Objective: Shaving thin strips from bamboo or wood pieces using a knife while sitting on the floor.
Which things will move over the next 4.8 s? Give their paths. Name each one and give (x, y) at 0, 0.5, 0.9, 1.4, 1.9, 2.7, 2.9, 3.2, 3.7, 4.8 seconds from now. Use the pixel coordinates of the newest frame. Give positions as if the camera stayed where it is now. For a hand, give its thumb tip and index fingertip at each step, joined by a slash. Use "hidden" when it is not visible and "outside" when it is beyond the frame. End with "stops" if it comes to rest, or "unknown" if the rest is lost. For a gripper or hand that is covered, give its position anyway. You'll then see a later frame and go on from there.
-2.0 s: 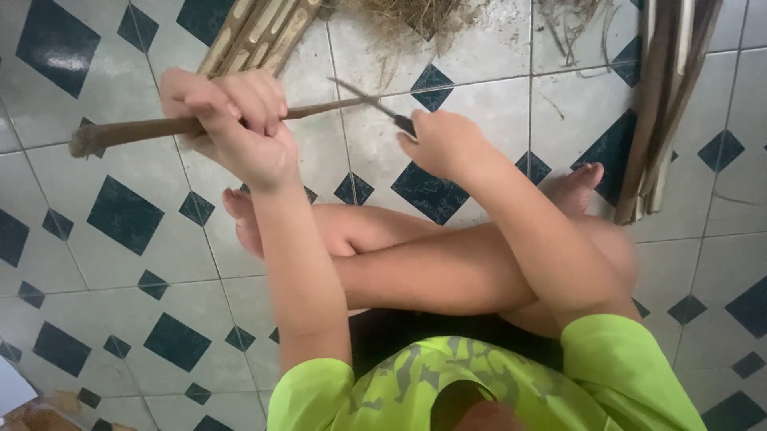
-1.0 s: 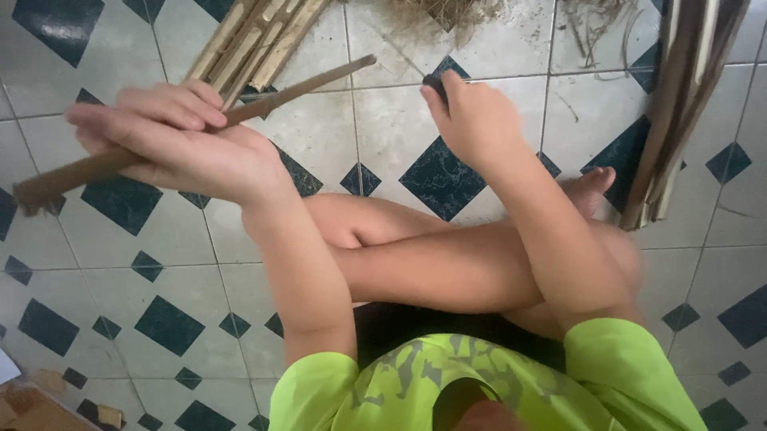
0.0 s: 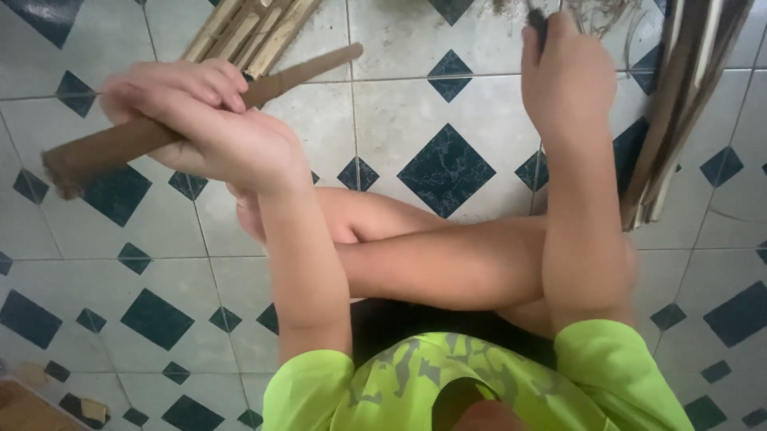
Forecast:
brown split bamboo strip: (204, 114) (214, 67) (230, 59) (247, 80) (239, 97) (246, 110) (241, 110) (261, 118) (256, 108) (258, 107)
black-handled knife: (535, 14) (492, 37) (371, 64) (391, 69) (392, 66) (381, 67) (367, 72) (363, 68) (346, 72) (369, 62)
left hand: (130, 96)/(177, 92) (211, 43)/(257, 51) (246, 87)/(311, 74) (276, 58)/(299, 81) (257, 75)/(279, 96) (273, 95)/(290, 116) (256, 96)/(277, 120) (287, 104)/(298, 124) (229, 131)/(275, 123) (211, 129)/(275, 124)
right hand: (531, 33)/(551, 40) (500, 64)/(514, 63) (387, 101)/(392, 75) (402, 100)/(417, 111) (409, 116)/(415, 119) (407, 121)/(413, 124) (405, 124)/(412, 129) (399, 124)/(408, 131) (388, 101)/(396, 132) (396, 82)/(398, 119)

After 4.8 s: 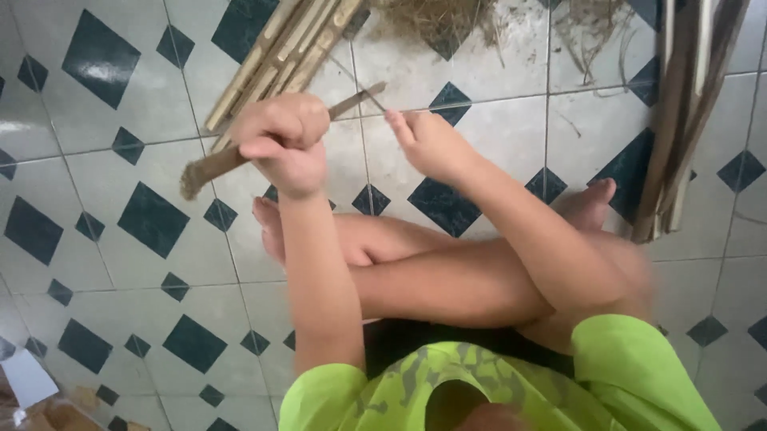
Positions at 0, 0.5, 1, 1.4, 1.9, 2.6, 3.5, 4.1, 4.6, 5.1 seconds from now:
brown split bamboo strip: (270, 141) (254, 133) (251, 130) (248, 116) (254, 109) (248, 110) (248, 122) (236, 122) (239, 121) (226, 122)
black-handled knife: (372, 99) (390, 101) (397, 103) (420, 59) (420, 68) (355, 92) (387, 98) (364, 90) (350, 92) (354, 100)
left hand: (231, 160)/(285, 155) (187, 144)/(252, 149) (184, 141)/(252, 142) (179, 160)/(246, 111) (214, 130)/(234, 93) (243, 123)/(283, 100) (230, 127)/(277, 116) (222, 131)/(275, 116) (201, 139)/(259, 119) (172, 139)/(231, 119)
right hand: (395, 115)/(402, 146) (408, 114)/(421, 145) (410, 111)/(431, 141) (443, 80)/(462, 118) (438, 85)/(462, 119) (384, 114)/(394, 153) (410, 110)/(419, 151) (391, 102)/(403, 148) (382, 107)/(396, 150) (382, 116)/(388, 143)

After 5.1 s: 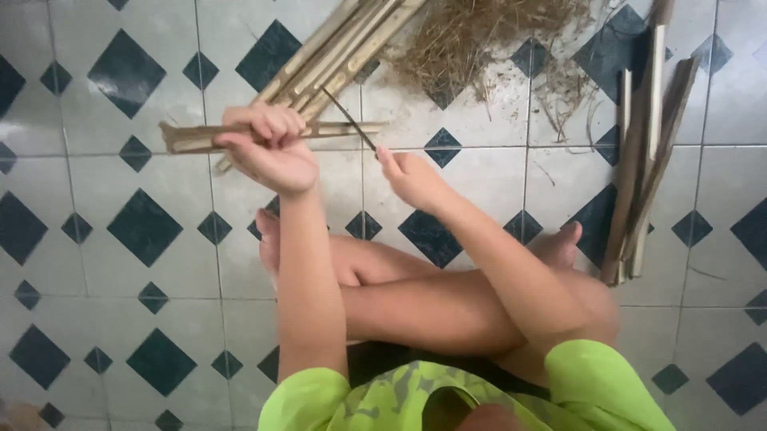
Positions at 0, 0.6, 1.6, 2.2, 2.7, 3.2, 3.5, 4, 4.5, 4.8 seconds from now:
brown split bamboo strip: (258, 134) (253, 126) (269, 122) (277, 124) (281, 124) (275, 122) (265, 120) (255, 119) (258, 120) (266, 125)
black-handled knife: (362, 133) (371, 134) (344, 123) (346, 130) (357, 128) (368, 128) (355, 127) (369, 132) (368, 126) (372, 126)
left hand: (209, 142)/(261, 132) (206, 130)/(263, 126) (283, 121)/(293, 130) (291, 128)/(298, 129) (293, 129)/(304, 131) (282, 125)/(297, 123) (275, 114)/(286, 116) (259, 118)/(272, 117) (264, 122)/(277, 121) (273, 127)/(284, 128)
right hand: (386, 149)/(388, 174) (388, 152)/(402, 178) (378, 141)/(370, 173) (376, 147)/(383, 184) (383, 145)/(389, 184) (387, 144)/(394, 179) (381, 143)/(386, 181) (392, 149)/(403, 184) (389, 147)/(397, 177) (391, 144)/(401, 177)

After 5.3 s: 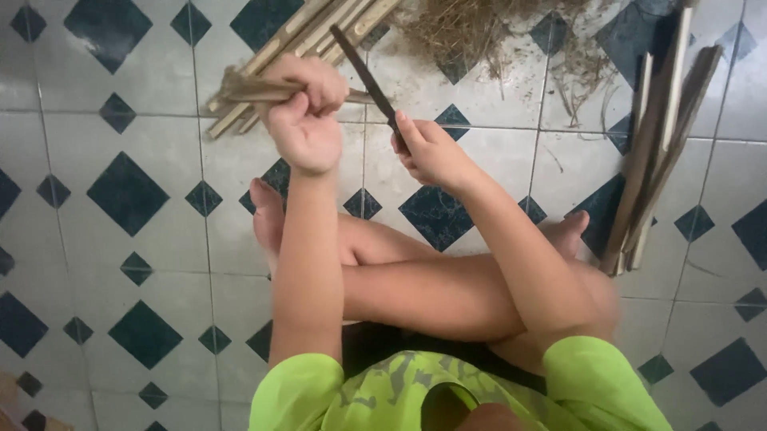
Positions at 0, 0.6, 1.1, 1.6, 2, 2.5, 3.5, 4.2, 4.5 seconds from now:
brown split bamboo strip: (290, 93) (290, 90) (281, 93) (298, 100) (297, 92) (300, 110) (298, 103) (288, 103) (283, 100)
black-handled knife: (376, 95) (378, 95) (386, 103) (384, 98) (394, 102) (407, 87) (378, 90) stops
left hand: (302, 99)/(313, 100) (310, 81)/(314, 92) (300, 70)/(309, 87) (319, 86)/(328, 119) (336, 84)/(327, 111) (331, 88)/(318, 93) (332, 86)/(336, 113) (322, 86)/(322, 111) (317, 85)/(316, 111)
right hand: (401, 113)/(402, 151) (403, 115)/(407, 156) (402, 121)/(408, 158) (403, 122)/(404, 160) (406, 127)/(410, 151) (417, 114)/(425, 121) (405, 118)/(401, 143) (402, 115)/(408, 145) (402, 120)/(412, 145)

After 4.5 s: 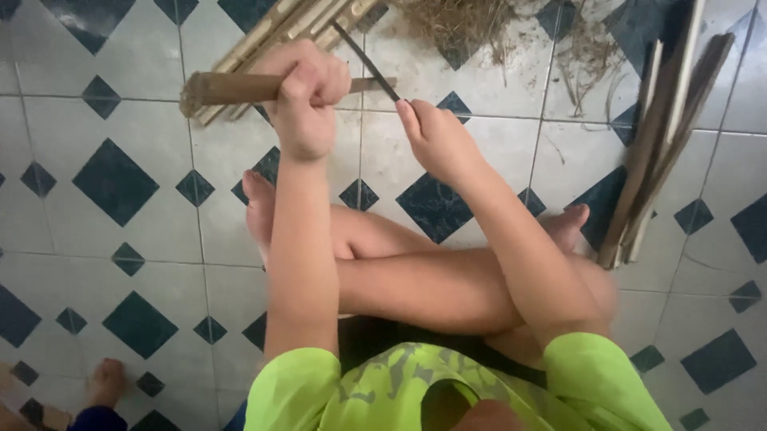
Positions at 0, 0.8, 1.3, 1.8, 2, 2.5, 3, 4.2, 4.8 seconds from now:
left hand: (315, 73)/(314, 101) (307, 65)/(308, 96) (312, 67)/(309, 96) (315, 66)/(312, 94) (316, 69)/(314, 98) (324, 84)/(316, 108) (322, 88)/(315, 112) (315, 83)/(313, 109) (262, 111)/(306, 59)
right hand: (403, 110)/(413, 136) (404, 109)/(415, 143) (409, 108)/(423, 137) (408, 127)/(421, 140) (405, 127)/(420, 141) (411, 100)/(410, 143) (407, 106)/(414, 149) (407, 108)/(411, 153) (411, 107)/(411, 132)

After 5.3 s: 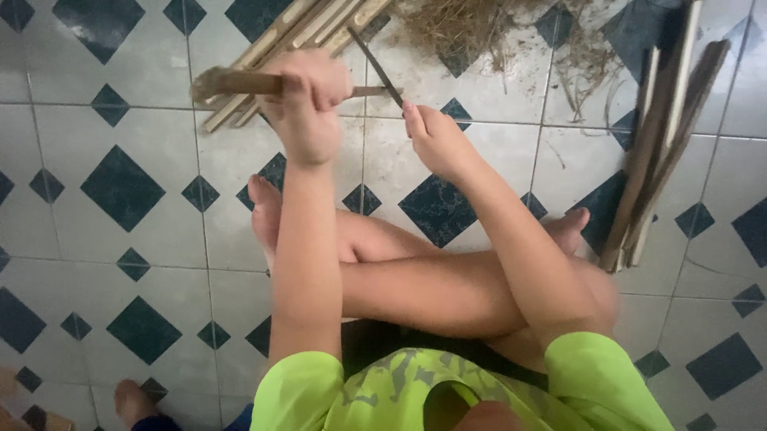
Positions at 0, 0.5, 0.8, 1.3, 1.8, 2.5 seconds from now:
black-handled knife: (387, 84) (378, 89) (380, 91) (380, 94) (380, 90) (376, 96)
left hand: (296, 79)/(319, 106) (300, 71)/(317, 110) (295, 65)/(307, 108) (298, 73)/(305, 105) (295, 71)/(300, 110) (295, 81)/(299, 112)
right hand: (408, 107)/(412, 140) (402, 112)/(406, 149) (403, 112)/(406, 153) stops

